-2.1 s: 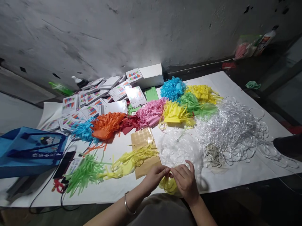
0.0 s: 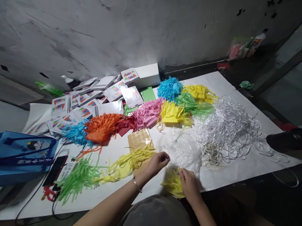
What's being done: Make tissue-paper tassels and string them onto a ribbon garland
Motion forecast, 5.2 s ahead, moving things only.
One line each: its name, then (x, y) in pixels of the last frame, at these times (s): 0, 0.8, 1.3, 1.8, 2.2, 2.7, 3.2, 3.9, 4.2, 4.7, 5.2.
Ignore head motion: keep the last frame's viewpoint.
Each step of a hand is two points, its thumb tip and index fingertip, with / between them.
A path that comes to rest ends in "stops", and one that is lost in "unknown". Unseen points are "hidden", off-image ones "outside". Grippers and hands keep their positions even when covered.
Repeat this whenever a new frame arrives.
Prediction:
yellow tissue-paper tassel: (174, 185) (181, 212) (177, 202) (178, 201) (178, 202) (175, 205) (146, 205) (126, 210) (122, 208) (116, 216) (121, 212)
left hand: (168, 160)/(169, 161) (166, 167)/(169, 167) unknown
right hand: (180, 172)/(176, 176) (181, 201)/(181, 210) (180, 196)/(179, 202) (180, 195)/(180, 199) (181, 195)/(180, 201) (178, 195)/(178, 203) (150, 196)/(151, 206) (131, 202)/(132, 211) (126, 202)/(127, 211) (122, 205)/(123, 215) (128, 203)/(129, 214)

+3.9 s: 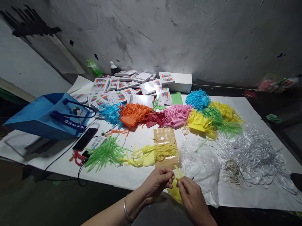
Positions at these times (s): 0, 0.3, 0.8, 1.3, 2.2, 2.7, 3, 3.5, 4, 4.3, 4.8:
yellow tissue-paper tassel: (175, 188) (173, 185) (169, 189) (171, 188) (170, 188) (173, 179) (172, 180) (173, 180) (171, 176) (169, 184) (161, 186)
left hand: (174, 174)/(174, 176) (172, 174)/(173, 176) (171, 175)/(171, 177) (173, 178)/(172, 179) (173, 181)/(173, 181) (173, 180)/(170, 180) (172, 175)/(170, 180) (171, 177)/(168, 179) (166, 178)/(168, 180) (167, 177)/(168, 180) (152, 173)/(152, 177)
right hand: (179, 183)/(176, 191) (176, 180)/(174, 189) (173, 183)/(171, 191) (174, 183)/(175, 192) (174, 181)/(172, 188) (174, 179)/(171, 184) (173, 179)/(171, 184) (173, 180)/(171, 184) (172, 179)/(169, 183) (171, 181)/(170, 183) (162, 182)/(161, 178)

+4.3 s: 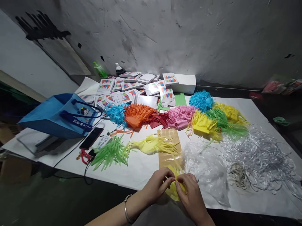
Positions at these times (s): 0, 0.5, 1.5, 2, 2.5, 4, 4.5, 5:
yellow tissue-paper tassel: (174, 186) (166, 187) (121, 143) stops
yellow tissue-paper tassel: (150, 146) (150, 146) (152, 153) (153, 159) (152, 162) (155, 156) stops
left hand: (172, 179)/(173, 181) (158, 174)/(158, 177) (147, 162)/(149, 160) (149, 169)/(150, 155) (143, 166)/(147, 162) (152, 161)/(154, 156) (148, 159)/(149, 162) (150, 159)/(150, 156)
right hand: (177, 183)/(176, 185) (168, 183)/(167, 179) (158, 161)/(153, 159) (159, 166)/(154, 164) (167, 161)/(164, 151) (156, 160)/(154, 158) (159, 158)/(158, 160) (155, 159)/(155, 161)

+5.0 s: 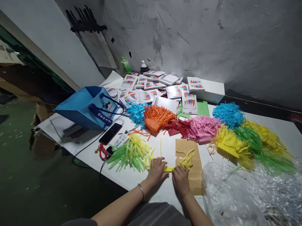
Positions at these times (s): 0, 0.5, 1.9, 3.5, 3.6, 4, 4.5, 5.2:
yellow tissue-paper tassel: (170, 169) (170, 171) (170, 173) (193, 206) (194, 207) (204, 219) outside outside
left hand: (167, 170)/(167, 166) (164, 171)/(163, 172) (165, 168)/(164, 171) (204, 201)/(199, 198) (206, 202)/(201, 202) (208, 197)/(202, 199) (207, 197)/(206, 198) outside/(208, 224)
right hand: (172, 172)/(172, 174) (177, 171)/(176, 173) (178, 173)/(175, 175) (205, 204)/(202, 193) (206, 204)/(203, 192) (218, 213)/(211, 219) outside outside

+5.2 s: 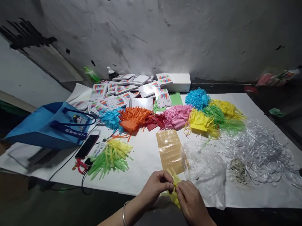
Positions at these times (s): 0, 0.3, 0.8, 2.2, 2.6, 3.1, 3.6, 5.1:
yellow tissue-paper tassel: (174, 191) (172, 195) (169, 198) (114, 146) stops
stack of pink fringed tissue paper: (177, 117) (177, 117) (177, 117) (177, 117) (177, 112) (162, 128) (152, 148) (167, 166)
left hand: (175, 187)/(171, 186) (173, 196)/(170, 192) (167, 188)/(167, 191) (174, 129)/(177, 125) (176, 117)/(177, 117) (158, 112)/(157, 115) (149, 142)/(146, 144) (163, 166)/(165, 160)
right hand: (178, 189)/(176, 196) (175, 194)/(173, 202) (169, 193)/(167, 197) (170, 178)/(167, 172) (179, 175)/(176, 173) (185, 152)/(181, 147) (238, 165)/(236, 167) (167, 168)/(162, 167)

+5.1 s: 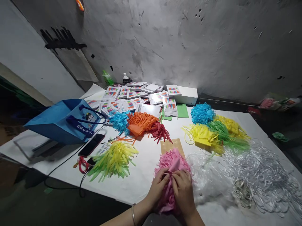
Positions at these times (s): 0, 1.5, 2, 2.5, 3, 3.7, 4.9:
stack of pink fringed tissue paper: (172, 176) (166, 172) (176, 120) (179, 124) stops
single pink fringed tissue sheet: hidden (199, 172) (198, 172) (198, 172) (172, 177) (185, 176) (161, 176)
left hand: (170, 175)/(171, 169) (156, 163)/(158, 163) (171, 111)/(171, 110) (192, 177)/(197, 165) (170, 169)/(169, 160) (171, 190)/(176, 188) (156, 174)/(157, 177)
right hand: (174, 178)/(169, 176) (212, 171)/(209, 170) unknown

